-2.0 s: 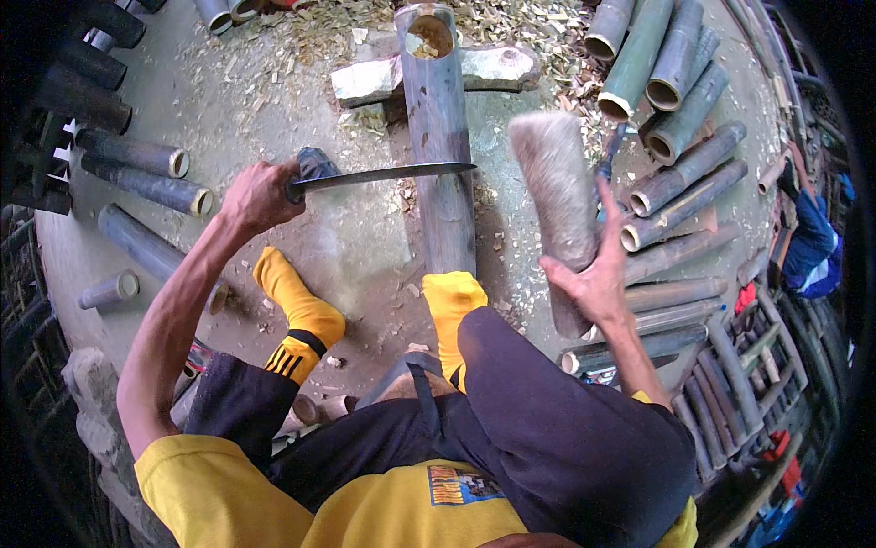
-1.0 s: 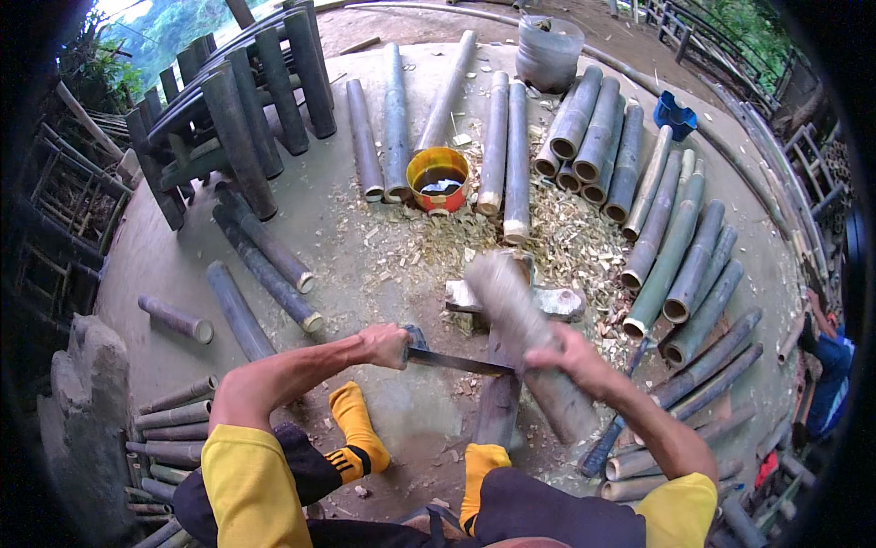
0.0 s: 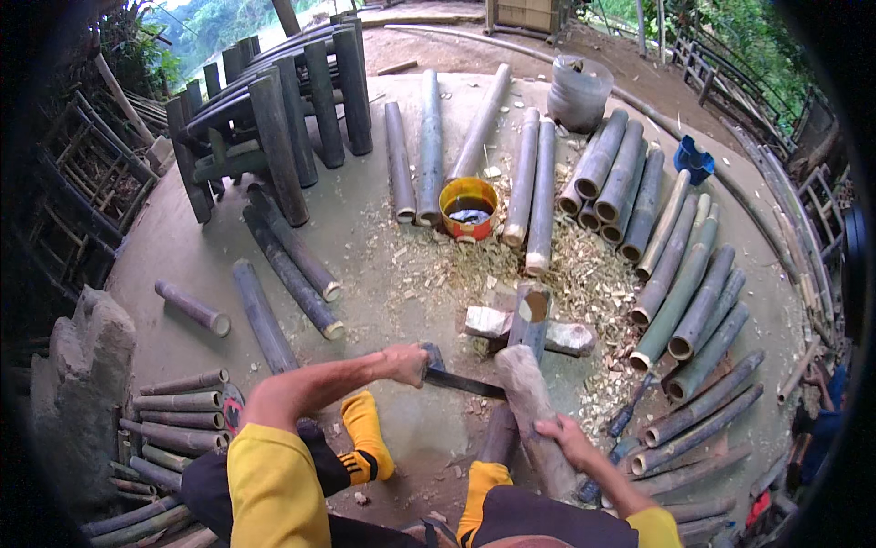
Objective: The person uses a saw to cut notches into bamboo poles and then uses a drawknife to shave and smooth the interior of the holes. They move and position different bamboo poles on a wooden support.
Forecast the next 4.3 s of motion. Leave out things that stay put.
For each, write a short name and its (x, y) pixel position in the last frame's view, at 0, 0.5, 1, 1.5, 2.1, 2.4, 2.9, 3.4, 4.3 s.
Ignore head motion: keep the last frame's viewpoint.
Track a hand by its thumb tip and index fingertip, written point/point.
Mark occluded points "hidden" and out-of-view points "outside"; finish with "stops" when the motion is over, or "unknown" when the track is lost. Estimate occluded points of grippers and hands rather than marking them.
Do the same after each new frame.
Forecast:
long machete knife: (460, 384) (469, 381) (461, 396) (472, 410) (464, 426) (464, 421) stops
thick wooden log mallet: (537, 418) (540, 475) (539, 470) (542, 486) (565, 483) (524, 507) (538, 445) (474, 518) (565, 481)
left hand: (416, 386)/(419, 372) (414, 383)/(411, 369) (419, 421)/(415, 409) (412, 404)/(417, 389) (409, 409)/(412, 400) (410, 397)/(412, 391) (410, 391)/(417, 385) (415, 394)/(420, 388) (414, 398)/(421, 389)
right hand: (534, 428)/(537, 419) (528, 519)/(561, 514) (531, 507)/(560, 496) (535, 507)/(560, 489) (546, 507)/(577, 484) (551, 506)/(544, 459) (550, 461)/(537, 421) (514, 503)/(491, 487) (551, 501)/(583, 484)

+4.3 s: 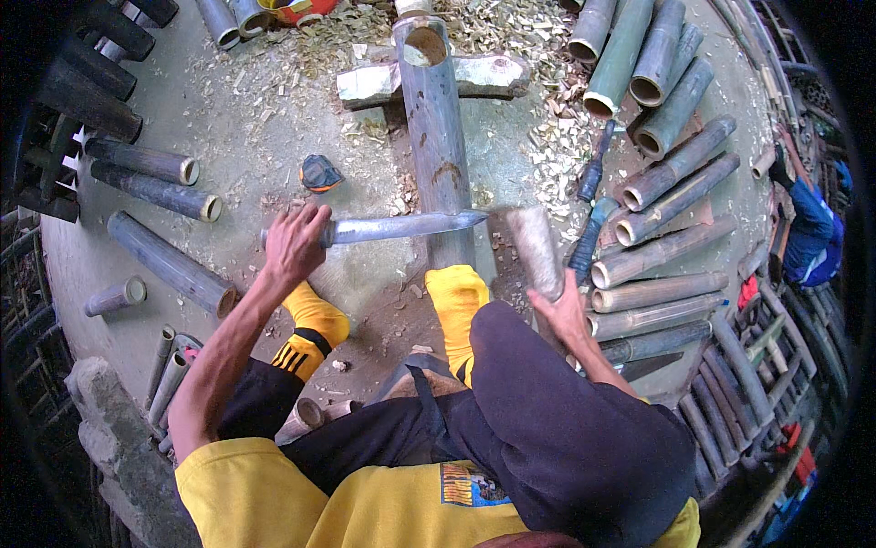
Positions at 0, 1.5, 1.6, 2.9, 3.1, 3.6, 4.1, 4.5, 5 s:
long machete knife: (389, 227) (380, 177) (376, 173) (388, 173) (381, 179) (378, 185) (381, 192) (373, 202) (381, 210)
thick wooden log mallet: (539, 267) (550, 272) (555, 262) (502, 107) (544, 56) (557, 47) (529, 257) (520, 262) (550, 265)
left hand: (318, 235)/(319, 222) (304, 209)/(301, 193) (304, 204)/(300, 190) (311, 189)/(310, 180) (305, 202)/(304, 192) (306, 213)/(305, 200) (312, 223)/(304, 205) (316, 244)/(314, 226) (307, 232)/(305, 214)
right hand: (532, 297)/(561, 267) (537, 303)/(561, 271) (539, 293)/(564, 261) (482, 118)/(493, 70) (501, 79)/outside (559, 57)/(453, 37) (530, 291)/(551, 251) (517, 284)/(533, 265) (533, 300)/(564, 255)

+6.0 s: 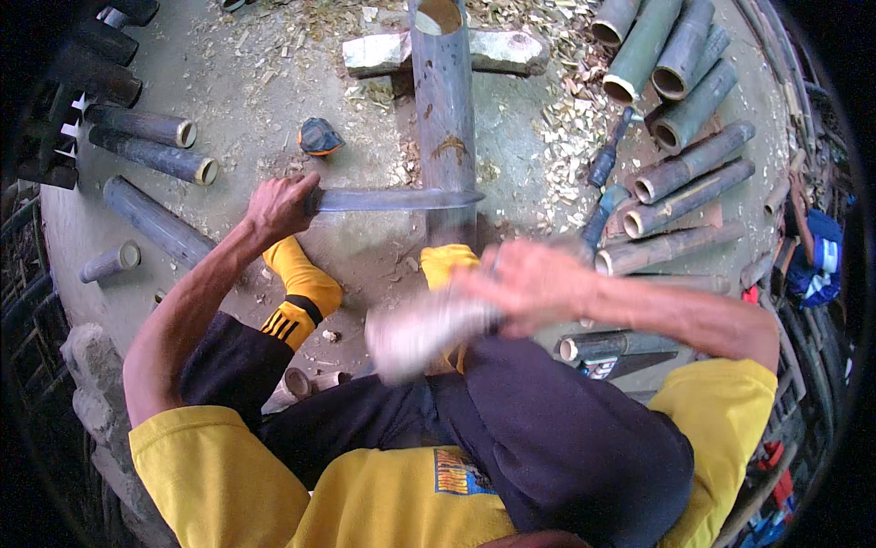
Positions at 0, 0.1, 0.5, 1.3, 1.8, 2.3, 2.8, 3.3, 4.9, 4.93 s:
long machete knife: (386, 200) (387, 199) (383, 195) (385, 180) (378, 170) (387, 141) (384, 130) stops
thick wooden log mallet: (458, 315) (470, 337) (467, 237) (453, 226) (491, 200) (549, 225) (524, 175) (521, 176) (534, 62) (539, 58)
left hand: (308, 198)/(302, 192) (308, 200)/(304, 192) (305, 197)/(308, 182) (308, 185)/(313, 170) (298, 195)/(306, 180) (305, 166)/(304, 156) (302, 155)/(297, 142) stops
right hand: (500, 324)/(464, 277) (499, 308)/(466, 287) (497, 251)/(483, 215) (480, 252)/(485, 206) (506, 252)/(523, 186) (526, 259)/(581, 201) (509, 209)/(559, 136) (507, 211)/(554, 139) (489, 59)/outside (498, 47)/outside

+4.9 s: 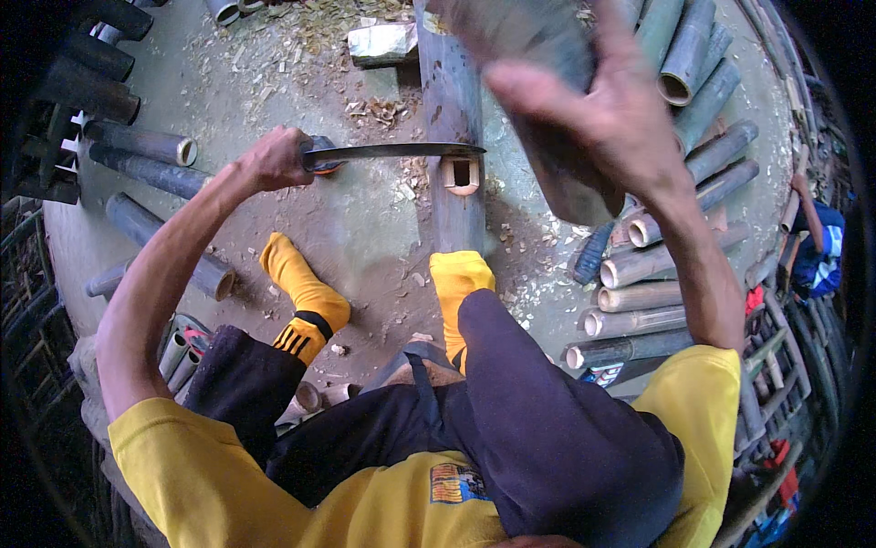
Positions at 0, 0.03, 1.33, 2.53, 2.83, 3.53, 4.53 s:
long machete knife: (386, 149) (386, 151) (408, 199) (380, 207) (380, 206) (387, 202) (390, 200)
thick wooden log mallet: (545, 96) (551, 92) (556, 273) (527, 251) stops
left hand: (303, 177)/(304, 163) (303, 178)/(303, 163) (323, 198)/(320, 183) (305, 210)/(301, 205) (305, 214)/(301, 206) (310, 212)/(307, 206) (313, 211)/(308, 205)
right hand: (498, 95)/outside (509, 83)/outside (541, 298)/(581, 250) (522, 297)/(556, 248) (516, 297)/(548, 250) (513, 293)/(544, 252) (515, 293)/(544, 258)

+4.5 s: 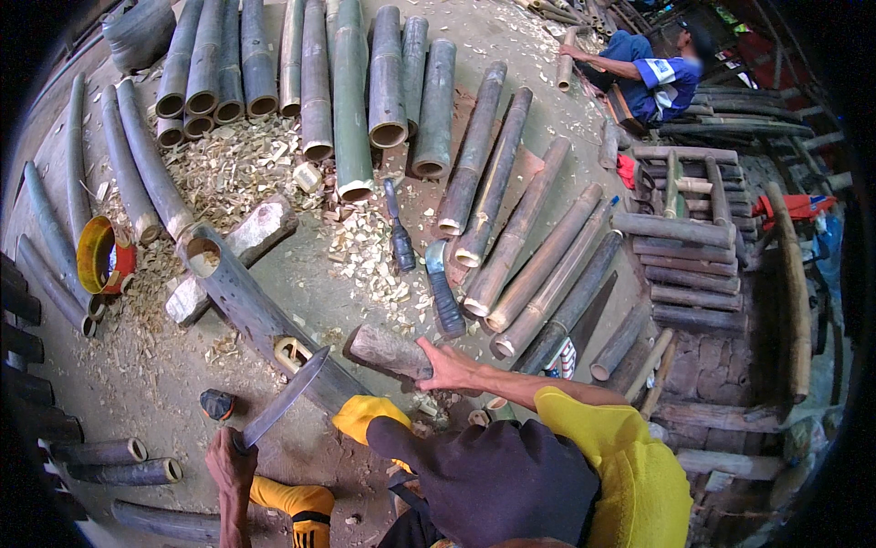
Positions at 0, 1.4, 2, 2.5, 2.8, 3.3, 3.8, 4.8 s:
thick wooden log mallet: (400, 356) (400, 355) (404, 352) (426, 335) (426, 344) (425, 344) (393, 354) (354, 389)
left hand: (242, 445)/(235, 444) (248, 444)/(239, 439) (250, 444)/(240, 439) (259, 450)/(245, 444) (256, 448)/(244, 444) (252, 445)/(241, 440) (240, 442)/(232, 438) (234, 434)/(227, 426)
right hand: (421, 387)/(421, 344) (421, 386)/(421, 344) (424, 383)/(424, 343) (431, 371)/(435, 323) (433, 377)/(438, 324) (430, 374)/(435, 324) (425, 388)/(410, 337) (398, 382)/(347, 365)

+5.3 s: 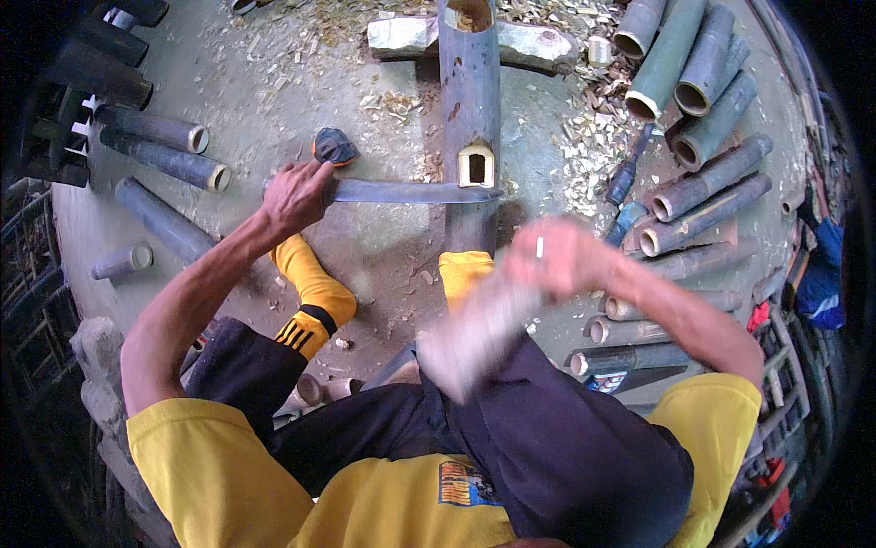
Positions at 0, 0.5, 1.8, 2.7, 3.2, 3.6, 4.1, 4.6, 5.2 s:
long machete knife: (400, 192) (390, 181) (399, 160) (402, 194) (400, 183) (402, 182) (415, 151) (408, 162) (404, 181)
thick wooden log mallet: (490, 318) (511, 166) (496, 162) (560, 203) (460, 275) (480, 274) (617, 180) (567, 196) (539, 234)
left hand: (320, 191)/(323, 179) (314, 201)/(319, 181) (330, 180)/(326, 168) (326, 189)/(331, 175) (320, 183)/(329, 170) (326, 179)/(331, 169) (335, 180)/(339, 165) (328, 183)/(337, 170) (336, 177)/(342, 163)
right hand: (525, 280)/(509, 250) (537, 220)/(556, 156) (489, 187)/(492, 86) (549, 250)/(595, 178) (507, 302)/(479, 259) (513, 278)/(499, 226) (598, 216)/(654, 149) (564, 231)/(602, 156) (539, 273)/(577, 204)

